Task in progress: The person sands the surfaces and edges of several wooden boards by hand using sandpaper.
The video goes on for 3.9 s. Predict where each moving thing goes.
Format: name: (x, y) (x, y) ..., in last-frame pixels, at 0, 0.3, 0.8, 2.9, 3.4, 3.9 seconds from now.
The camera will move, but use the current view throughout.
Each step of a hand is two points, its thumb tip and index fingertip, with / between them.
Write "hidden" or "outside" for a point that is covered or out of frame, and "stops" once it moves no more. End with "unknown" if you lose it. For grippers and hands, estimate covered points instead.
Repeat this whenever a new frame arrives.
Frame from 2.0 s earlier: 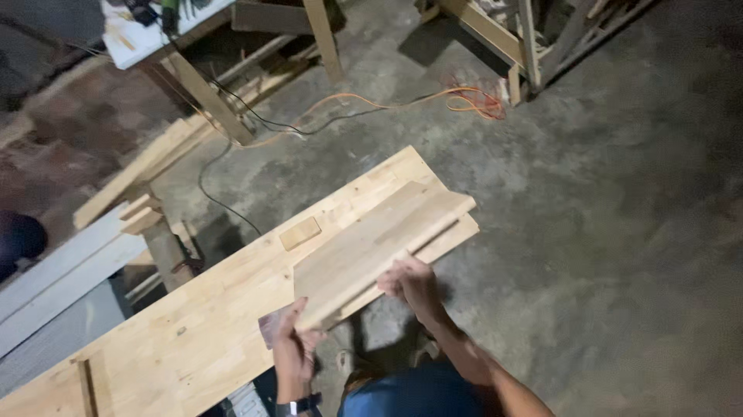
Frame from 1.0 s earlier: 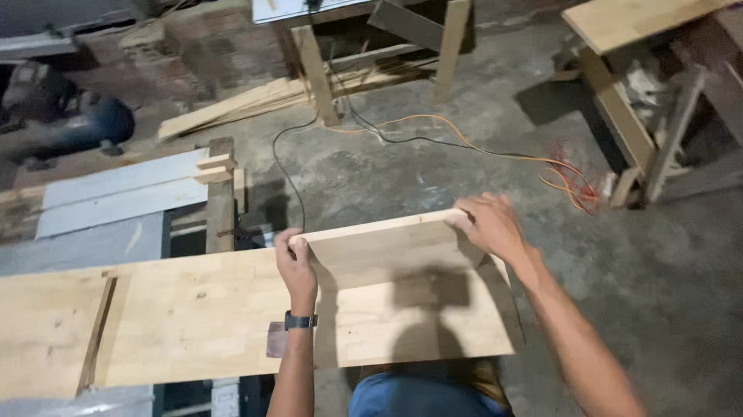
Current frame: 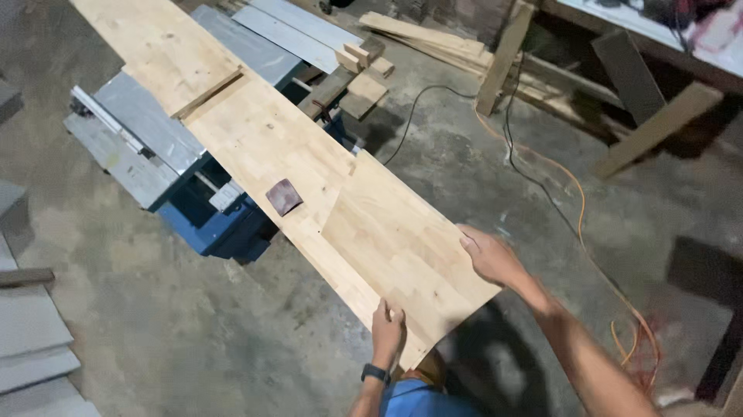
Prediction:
light wooden panel: (406, 255) (404, 245) (401, 238) hidden hidden hidden
light wooden panel with dark marks: (182, 67) (182, 67) (182, 67) (170, 29) (206, 23) (287, 80)
left hand: (399, 309)/(396, 300) (390, 305)/(386, 296) (382, 303)/(398, 305) unknown
right hand: (463, 237)/(455, 231) (471, 223)/(480, 237) (457, 213)/(469, 215) (251, 80)/(256, 86) (282, 72)/(282, 75) (338, 89)/(334, 106)

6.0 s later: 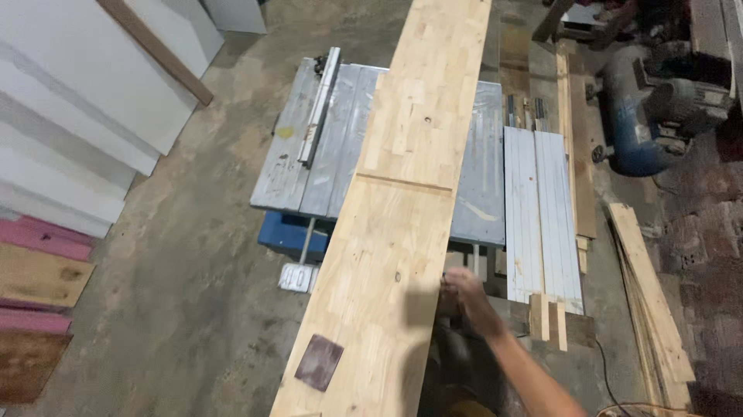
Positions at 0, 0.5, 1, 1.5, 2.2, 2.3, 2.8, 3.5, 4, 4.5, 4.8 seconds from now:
light wooden panel with a round knot: (412, 131) (412, 131) (409, 137) (392, 231) (389, 258) stops
purple-brown sandpaper: (318, 361) (318, 361) (318, 361) (318, 361) (320, 366) (325, 365) (425, 343) (353, 219) (346, 213) (339, 226) (341, 216)
right hand: (444, 273)/(445, 270) (427, 185)/(452, 173) (423, 200)/(448, 187) (415, 308)/(440, 290) (409, 409)/(415, 378) (404, 412)/(406, 383) (418, 340)/(419, 328) (354, 231)/(349, 222) (354, 227)/(340, 216) (342, 237)/(336, 231) (346, 229)/(341, 216)

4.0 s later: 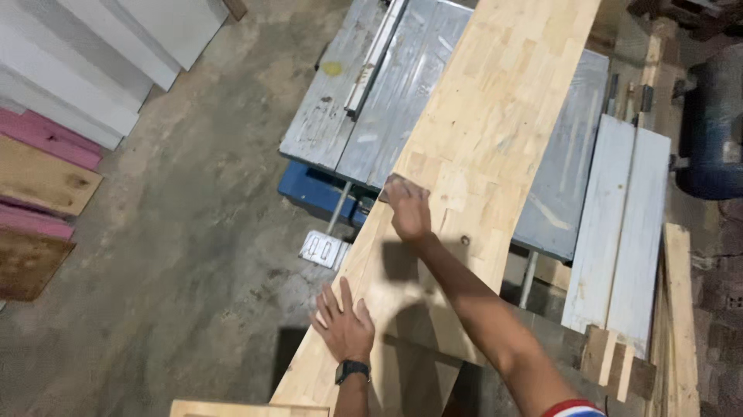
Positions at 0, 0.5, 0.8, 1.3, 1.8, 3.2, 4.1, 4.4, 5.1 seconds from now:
purple-brown sandpaper: (399, 189) (390, 206) (394, 195) (409, 197) (405, 202) (404, 218) (394, 193) (389, 236) (398, 172)
right hand: (400, 205)/(387, 189) (387, 215)/(382, 207) (394, 207)/(391, 190) (406, 203)/(404, 198) (394, 207)/(398, 195) (391, 231)/(394, 215) (383, 205)/(387, 203) (377, 252)/(381, 228) (389, 193)/(386, 176)

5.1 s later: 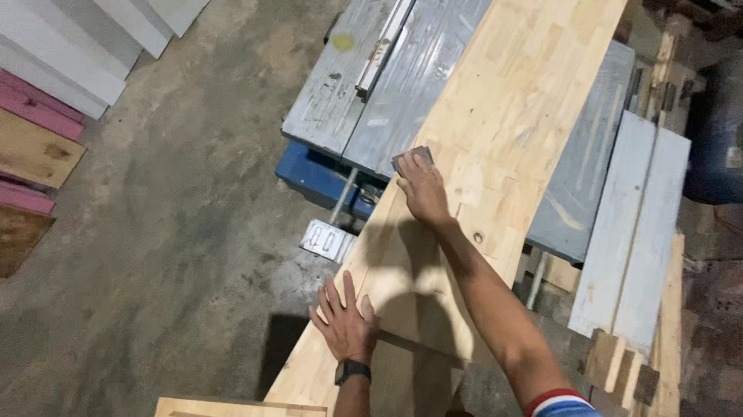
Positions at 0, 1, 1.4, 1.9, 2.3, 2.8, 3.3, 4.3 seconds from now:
purple-brown sandpaper: (413, 160) (435, 142) (458, 159) (461, 172) (447, 274) (452, 286) (463, 294) (491, 300)
right hand: (397, 181)/(394, 162) (417, 161)/(417, 139) (441, 173)/(437, 162) (445, 193)/(443, 175) (439, 289)/(436, 269) (442, 302)/(438, 277) (443, 313)/(452, 283) (476, 313)/(477, 294)

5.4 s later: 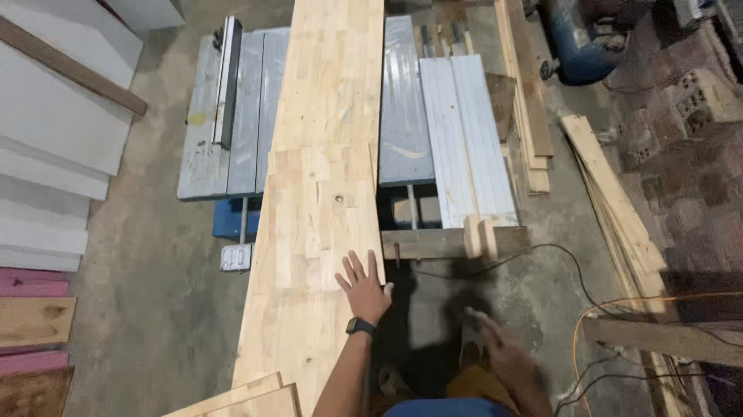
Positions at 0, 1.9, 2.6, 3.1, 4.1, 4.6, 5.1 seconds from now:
light wooden panel with a round knot: (322, 217) (279, 224) (274, 260) (327, 270) (343, 253) (392, 256) (456, 166)
purple-brown sandpaper: (476, 322) (517, 278) (474, 322) (416, 283) (431, 277) (468, 263) (589, 295)
left hand: (390, 284)/(369, 251) (263, 232)/(253, 233) (203, 301)/(226, 302) (268, 291)/(292, 285) (239, 196)/(258, 200) (401, 247)/(379, 217) (463, 133)/(457, 129)
right hand: (484, 334)/(478, 316) (517, 277)/(506, 274) (455, 294)/(437, 281) (375, 249)/(390, 258) (398, 241)/(401, 250) (450, 231)/(440, 243) (568, 264)/(545, 271)

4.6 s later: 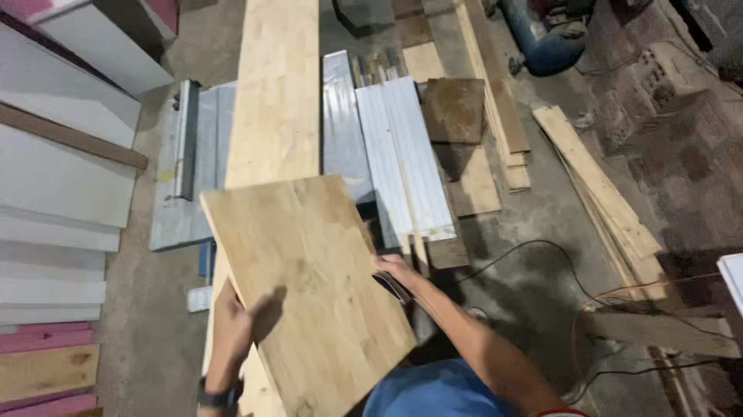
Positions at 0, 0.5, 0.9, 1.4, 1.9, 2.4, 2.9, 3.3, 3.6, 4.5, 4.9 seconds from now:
light wooden panel with a round knot: (308, 290) (379, 192) (389, 186) (408, 176) (400, 188) (412, 190) (419, 184) (409, 179) stops
purple-brown sandpaper: (392, 286) (508, 306) (589, 281) (588, 285) (577, 283) (564, 278) (483, 214) (416, 217) (427, 249) (416, 189) (392, 131)
left hand: (272, 291)/(260, 264) (357, 170)/(347, 169) (372, 166)/(369, 161) (398, 155)/(396, 151) (389, 160)/(384, 158) (405, 195)/(392, 173) (424, 256)/(405, 238) (433, 245)/(413, 218) (430, 257)/(406, 218) (439, 253)/(409, 215) (427, 235)/(402, 196)
right hand: (371, 257)/(367, 269) (483, 278)/(469, 285) (571, 257)/(552, 269) (572, 259)/(552, 272) (568, 263)/(551, 274) (568, 253)/(545, 276) (487, 221)/(488, 208) (443, 235)/(415, 212) (448, 266)/(419, 244) (427, 212)/(415, 186) (421, 158)/(391, 129)

